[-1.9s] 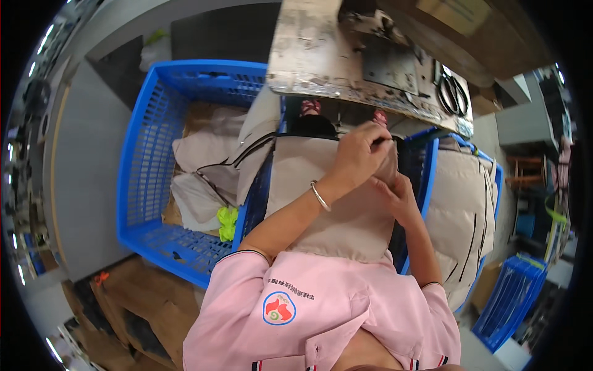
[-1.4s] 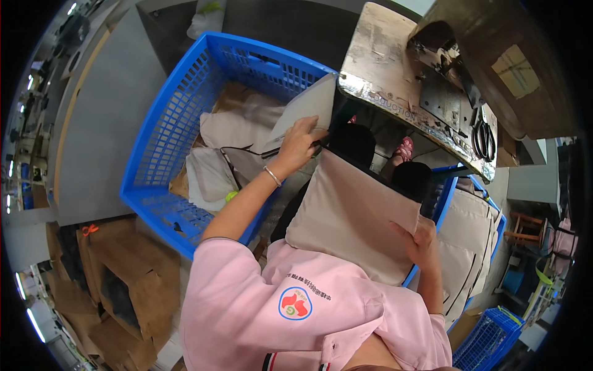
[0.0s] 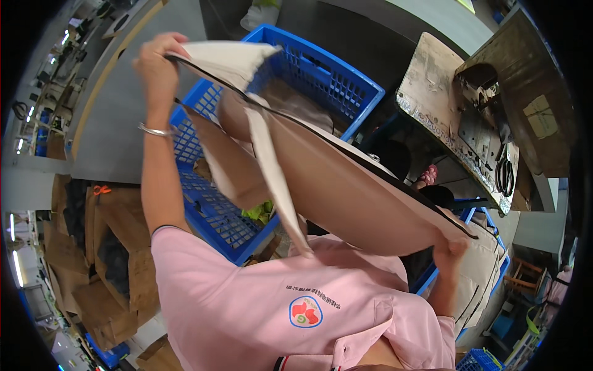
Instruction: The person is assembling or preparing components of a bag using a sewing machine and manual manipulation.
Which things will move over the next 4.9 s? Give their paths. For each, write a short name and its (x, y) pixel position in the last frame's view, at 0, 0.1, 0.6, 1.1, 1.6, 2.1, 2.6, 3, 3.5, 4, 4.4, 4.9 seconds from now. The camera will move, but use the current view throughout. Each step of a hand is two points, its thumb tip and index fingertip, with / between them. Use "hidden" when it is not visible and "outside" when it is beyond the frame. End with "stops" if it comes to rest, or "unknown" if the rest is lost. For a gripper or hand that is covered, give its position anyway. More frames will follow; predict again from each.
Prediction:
beige fabric panel with black zipper edge: (357, 199) (342, 187) (389, 218) (291, 213) (301, 240) (301, 238) (307, 219) (339, 229) (360, 242) (329, 229) (348, 227) (323, 237)
chain of zipper-linked beige fabric panels: (232, 130) (211, 121) (277, 165) (229, 156) (261, 164) (267, 153) (272, 93) (285, 86) (288, 160) (270, 146) (269, 172) (278, 168)
left hand: (174, 51)/(183, 53) (152, 36)/(162, 35) (221, 102)/(228, 103) (144, 101)/(150, 100) (229, 221)/(235, 203) (290, 195)/(282, 182) (201, 76)/(209, 76) (230, 85)/(232, 75) (319, 209)/(300, 205) (215, 144)/(221, 140) (266, 169)/(284, 163) (321, 222)/(312, 209)
right hand: (437, 228)/(428, 211) (421, 227)/(419, 214) (443, 215)/(441, 200) (355, 256)/(344, 231) (344, 283)/(330, 271) (341, 288)/(327, 273) (359, 265)/(345, 245) (392, 253)/(390, 246) (390, 261)/(388, 258) (380, 244)/(373, 230) (399, 233)/(388, 212) (339, 217)/(335, 194)

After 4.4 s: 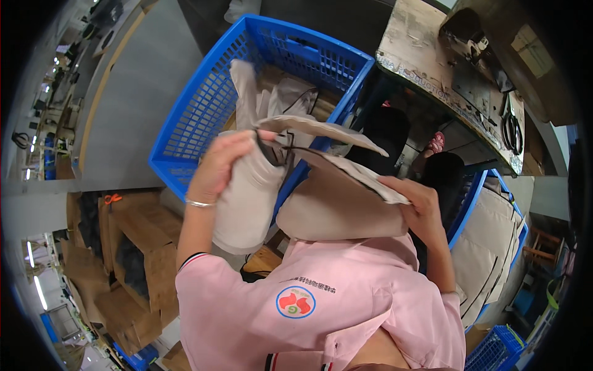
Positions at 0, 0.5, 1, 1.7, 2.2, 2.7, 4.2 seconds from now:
beige fabric panel with black zipper edge: (343, 197) (321, 209) (307, 210) (322, 151) (398, 168) (435, 217) (519, 165)
beige fabric panel with black zipper edge: hidden hidden hidden (262, 171) (283, 166) (308, 189) (434, 126)
chain of zipper-linked beige fabric panels: (264, 153) (275, 148) (285, 153) (206, 110) (336, 94) stops
left hand: (251, 145)/(269, 138) (317, 196)/(309, 184) (288, 188)/(280, 184) unknown
right hand: (403, 201)/(386, 178) (337, 190)/(329, 165) (310, 191)/(309, 174) (322, 208)/(306, 187) (430, 205)/(416, 181) (453, 245)/(452, 239) (510, 126)/(509, 122)

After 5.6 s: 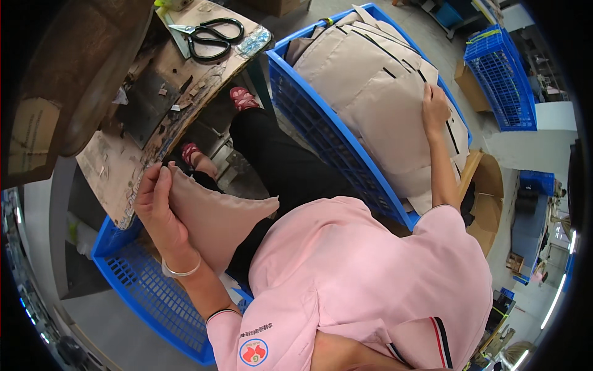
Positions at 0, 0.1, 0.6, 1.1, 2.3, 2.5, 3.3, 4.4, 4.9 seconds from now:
beige fabric panel with black zipper edge: (380, 121) (374, 118) (336, 56) (336, 56) (336, 56) (336, 56) (336, 56) hidden hidden
beige fabric panel with black zipper edge: (218, 218) (218, 219) (174, 238) (247, 188) (195, 101) (188, 99) (316, 52) (301, 62) (301, 62)
beige fabric panel with black zipper edge: hidden hidden (155, 274) (192, 266) (177, 194) (170, 184) (178, 232) (253, 173) (224, 193)
beige fabric panel with black zipper edge: hidden hidden hidden hidden hidden hidden hidden (205, 257) (218, 252)
left hand: (164, 175)/(161, 163) (166, 176)/(164, 166) (211, 146)/(210, 138) (210, 199)/(211, 197) (143, 116)/(144, 107) (134, 117)/(129, 103) (147, 185)/(150, 180) (202, 192)/(201, 188) (220, 182)/(220, 175)
right hand: (424, 85)/(427, 87) (419, 95)/(422, 95) (336, 102)/(337, 80) (309, 103)/(301, 101) (178, 67)/(178, 68) (166, 62)/(159, 63) outside/(321, 7) (303, 102)/(295, 102) (238, 170)/(202, 144)

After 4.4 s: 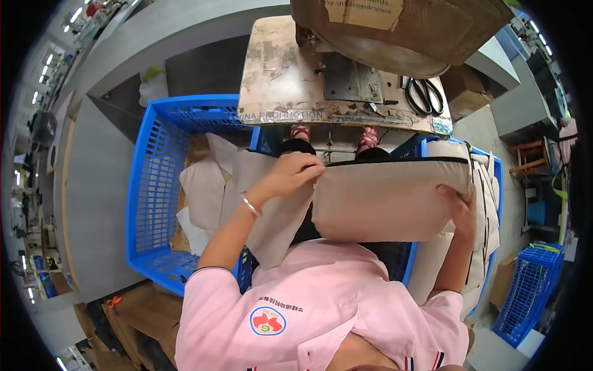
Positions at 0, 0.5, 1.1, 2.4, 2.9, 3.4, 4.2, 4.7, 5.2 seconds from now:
beige fabric panel with black zipper edge: (389, 199) (424, 194) (429, 138) (436, 114) (466, 190) (457, 182) (413, 170) stops
beige fabric panel with black zipper edge: (269, 209) (334, 219) (346, 159) (364, 122) (387, 171) (397, 184) (336, 197) (364, 208) (435, 159)
beige fabric panel with black zipper edge: hidden hidden hidden hidden hidden hidden (240, 207) (277, 229) (327, 181)
left hand: (324, 170)/(322, 166) (372, 183)/(374, 179) (366, 113)/(365, 106) (349, 64)/(343, 53) (344, 155)/(344, 152) (349, 171)/(349, 167) (362, 174)/(363, 167) (347, 204)/(346, 203) (375, 131)/(374, 130)
right hand: (439, 191)/(434, 186) (382, 188)/(386, 151) (399, 118)/(397, 109) (412, 78)/(410, 70) (500, 156)/(499, 159) (494, 155)/(495, 156) (394, 205)/(394, 203) (465, 180)/(476, 164) (403, 143)/(406, 129)

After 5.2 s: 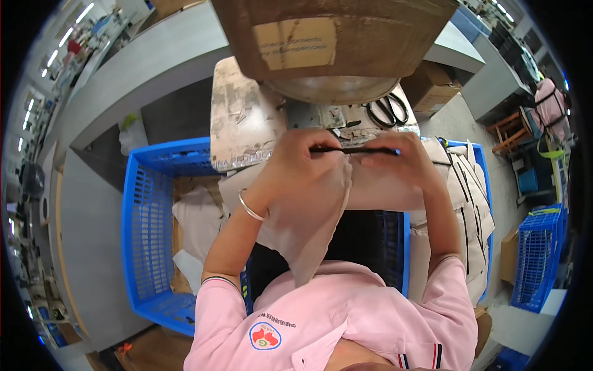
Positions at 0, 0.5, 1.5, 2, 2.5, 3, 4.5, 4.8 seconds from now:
beige fabric panel with black zipper edge: (389, 181) (383, 134) (420, 156) (433, 186) (448, 180) stops
beige fabric panel with black zipper edge: (301, 213) (309, 178) (294, 211) (313, 225) (308, 227) (368, 224) (380, 151) (376, 146)
chain of zipper-linked beige fabric panels: (199, 218) (199, 218) (199, 218) (199, 218) (199, 218) (223, 216) (293, 202) (296, 188)
left hand: (337, 158)/(336, 157) (316, 114)/(316, 105) (305, 176)/(302, 171) (318, 199)/(314, 193) (360, 197)/(360, 189) (275, 225)/(269, 223) (324, 125)/(322, 121) (315, 113)/(311, 100)
right hand: (368, 162)/(368, 148) (348, 115)/(341, 104) (427, 124)/(425, 127) (462, 155)/(466, 155) (364, 226)/(359, 222) (418, 207)/(418, 212) (347, 123)/(345, 116) (341, 108)/(336, 92)

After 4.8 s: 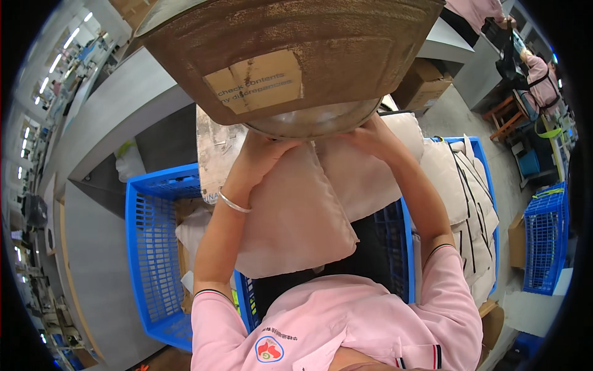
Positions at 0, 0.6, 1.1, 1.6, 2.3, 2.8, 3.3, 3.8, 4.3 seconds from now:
beige fabric panel with black zipper edge: (369, 167) (407, 172) (428, 193) (433, 184) stops
chain of zipper-linked beige fabric panels: (292, 213) (282, 255) (281, 275) (283, 270) (280, 272) (281, 269) (278, 267) (280, 273) (276, 270)
left hand: (302, 138)/(298, 123) (287, 200)/(287, 194) (301, 236)/(300, 233) (299, 237)/(298, 234) (303, 233)/(302, 232) (309, 231)/(309, 230) (314, 233)/(310, 232) (310, 234)/(307, 233) (311, 237)/(306, 234)
right hand: (329, 130)/(322, 112) (407, 135)/(407, 133) (428, 169)/(443, 155) (410, 194)/(425, 178) (395, 215)/(400, 205) (345, 229)/(366, 208) (337, 272)/(336, 249) (332, 278)/(321, 265) (325, 271)/(326, 266)

